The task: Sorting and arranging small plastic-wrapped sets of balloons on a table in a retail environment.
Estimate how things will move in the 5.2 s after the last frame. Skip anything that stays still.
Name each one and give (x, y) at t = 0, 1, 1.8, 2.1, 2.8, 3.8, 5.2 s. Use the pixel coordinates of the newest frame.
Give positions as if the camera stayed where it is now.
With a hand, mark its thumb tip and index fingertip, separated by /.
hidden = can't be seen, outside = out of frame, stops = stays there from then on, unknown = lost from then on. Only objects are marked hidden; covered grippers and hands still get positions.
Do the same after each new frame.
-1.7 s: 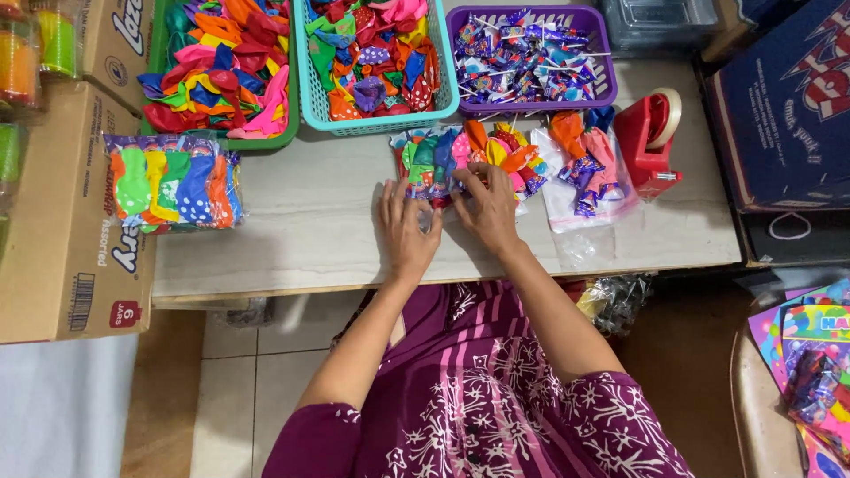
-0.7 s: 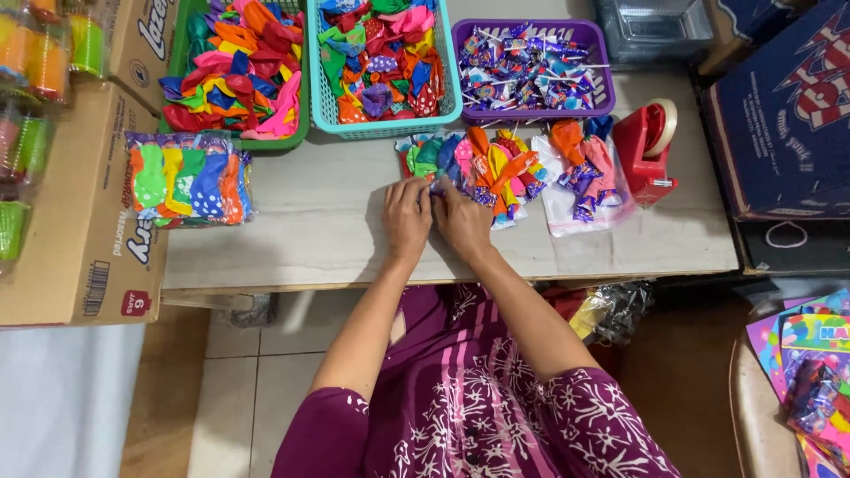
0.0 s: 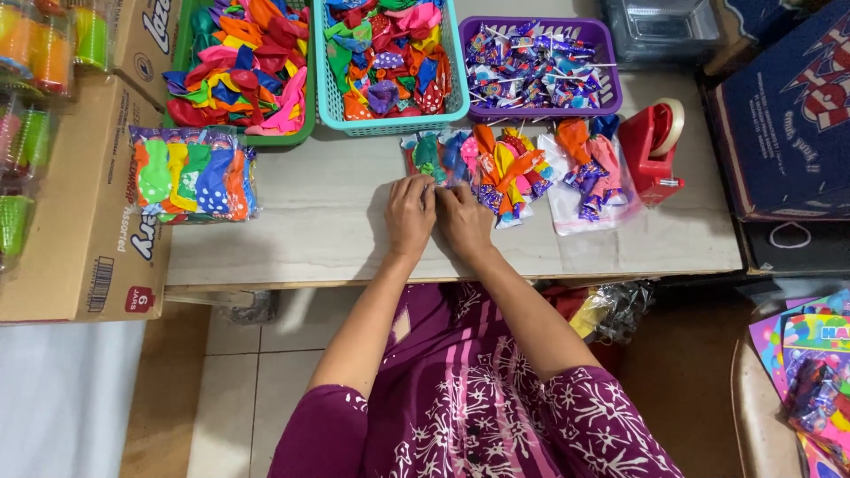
left hand: (429, 187)/(432, 183) (435, 186)/(436, 185) (469, 190)/(465, 173) (471, 178)/(464, 163) (461, 171)/(463, 165) (443, 183)/(458, 168) (452, 193)/(454, 180)
right hand: (439, 198)/(438, 190) (462, 192)/(459, 183) (490, 193)/(487, 191) (489, 196)/(490, 192) (471, 192)/(469, 180) (477, 189)/(474, 187) (480, 186)/(479, 188)

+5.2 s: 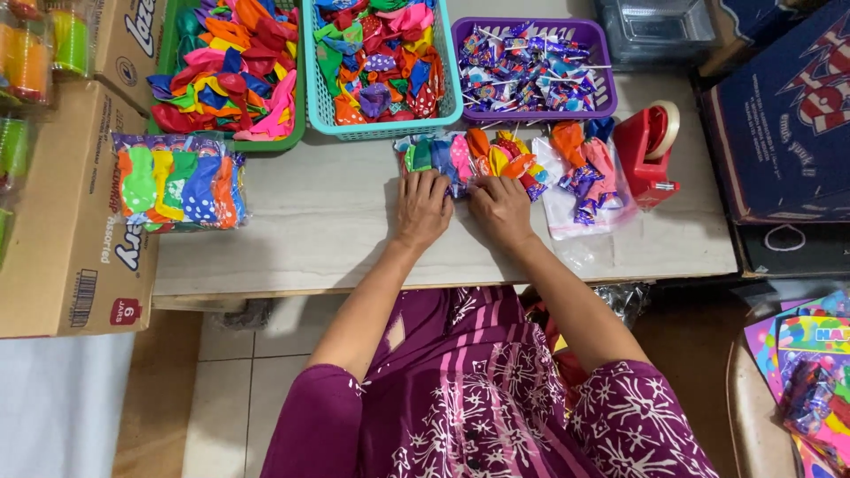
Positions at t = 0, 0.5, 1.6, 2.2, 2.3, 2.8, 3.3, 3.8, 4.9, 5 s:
left hand: (446, 197)/(447, 184) (448, 193)/(454, 180) (419, 200)/(424, 182) (424, 198)/(431, 178) (421, 195)/(435, 184) (421, 198)/(431, 193) (430, 235)/(430, 200) (408, 206)/(419, 207) (410, 177)/(409, 180) (411, 177)/(409, 179)
right hand: (474, 190)/(473, 192) (469, 190)/(473, 192) (437, 208)/(437, 198) (437, 212)/(432, 200) (437, 213)/(432, 201) (478, 226)/(465, 213) (472, 213)/(473, 220) (470, 201)/(472, 200) (465, 174)/(464, 175) (463, 172)/(468, 172)

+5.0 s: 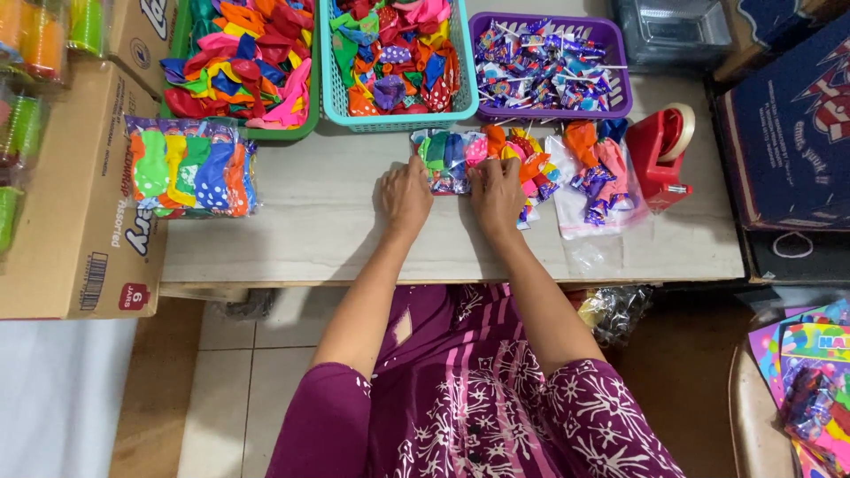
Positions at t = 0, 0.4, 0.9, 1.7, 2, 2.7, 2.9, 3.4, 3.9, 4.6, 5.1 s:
left hand: (424, 173)/(421, 174) (423, 172)/(421, 173) (415, 181)/(413, 182) (429, 199)/(436, 189) (441, 210)/(438, 182) (459, 210)/(462, 180) stops
right hand: (477, 169)/(483, 170) (490, 201)/(490, 199) (442, 203)/(441, 181) (431, 203)/(429, 182) (450, 201)/(445, 173) (478, 200)/(475, 156) (494, 194)/(489, 154) (709, 202)/(712, 190) (681, 179)/(685, 182) (684, 177)/(693, 164) (687, 190)/(703, 178)

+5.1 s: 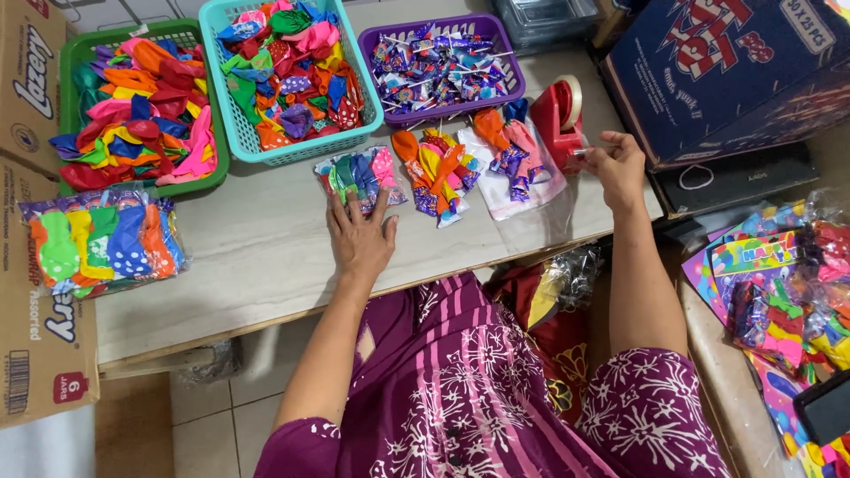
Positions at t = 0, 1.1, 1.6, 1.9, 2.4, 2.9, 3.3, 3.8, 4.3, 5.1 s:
left hand: (396, 219)/(386, 190) (396, 219)/(385, 190) (395, 219)/(383, 189) (394, 219)/(382, 188) (392, 220)/(384, 188) (392, 222)/(381, 187) (391, 221)/(380, 188) (355, 214)/(355, 188) (354, 211)/(356, 205) (355, 213)/(359, 208)
right hand: (591, 150)/(602, 137) (586, 165)/(599, 156) (444, 176)/(448, 161) (394, 177)/(402, 162) (389, 182)/(395, 159) (403, 189)/(395, 168) (403, 200)/(382, 171) (401, 203)/(387, 182) (401, 204)/(386, 182) (589, 144)/(591, 137)

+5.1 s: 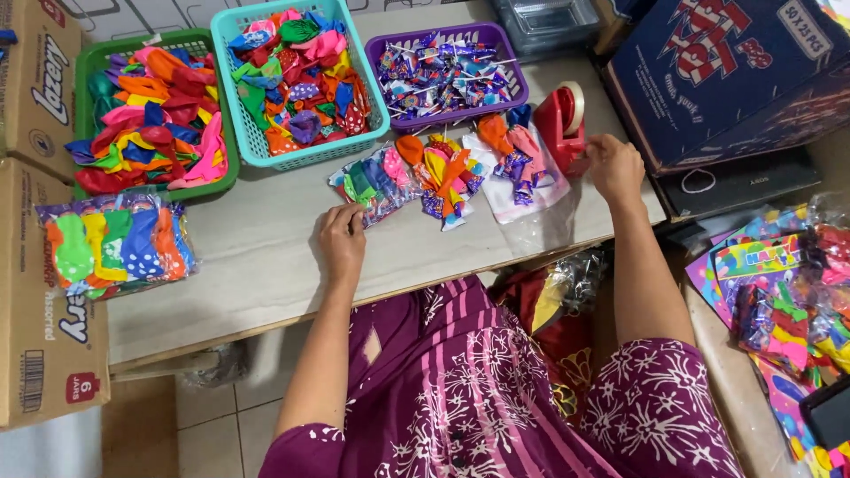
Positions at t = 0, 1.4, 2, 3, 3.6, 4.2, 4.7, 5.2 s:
clear plastic packet of colorful balloons: (376, 183) (376, 185) (374, 185) (370, 188) (367, 190) (365, 187) (365, 183) (352, 199)
left hand: (359, 215)/(363, 210) (359, 215)/(364, 210) (358, 215)/(364, 211) (357, 215)/(351, 204) (355, 214)/(349, 203) (353, 215)/(348, 203) (377, 199)/(371, 175) (333, 188)/(336, 179)
right hand: (590, 148)/(591, 141) (594, 155)/(604, 141) (592, 160)/(608, 155) (391, 200)/(397, 180) (364, 204)/(367, 185) (370, 211)/(351, 201) (395, 175)/(395, 154) (369, 185)/(360, 161)

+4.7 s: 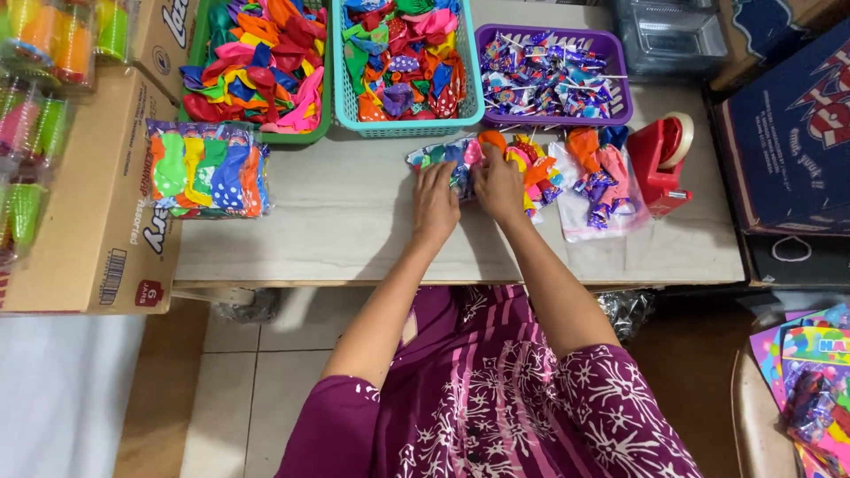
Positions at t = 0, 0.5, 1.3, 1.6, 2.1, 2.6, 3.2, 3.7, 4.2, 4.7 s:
clear plastic packet of colorful balloons: (446, 169) (437, 182) (436, 192) (437, 198) (428, 204) (234, 176) (181, 165) (189, 163) (181, 158) (197, 149)
left hand: (453, 187)/(455, 162) (423, 167)/(425, 159) (437, 201)/(434, 170) (440, 204)/(437, 175) (414, 224)/(403, 199) (191, 196)/(168, 196) (160, 202)/(138, 214) (172, 185)/(166, 209) (182, 189)/(122, 202) (429, 166)/(415, 136)
right hand: (477, 168)/(482, 147) (461, 172)/(456, 147) (442, 197)/(438, 170) (443, 201)/(438, 173) (448, 205)/(463, 177) (272, 159)/(281, 136) (225, 150)/(217, 111) (199, 165)/(179, 137) (239, 161)/(219, 129) (491, 151)/(487, 139)

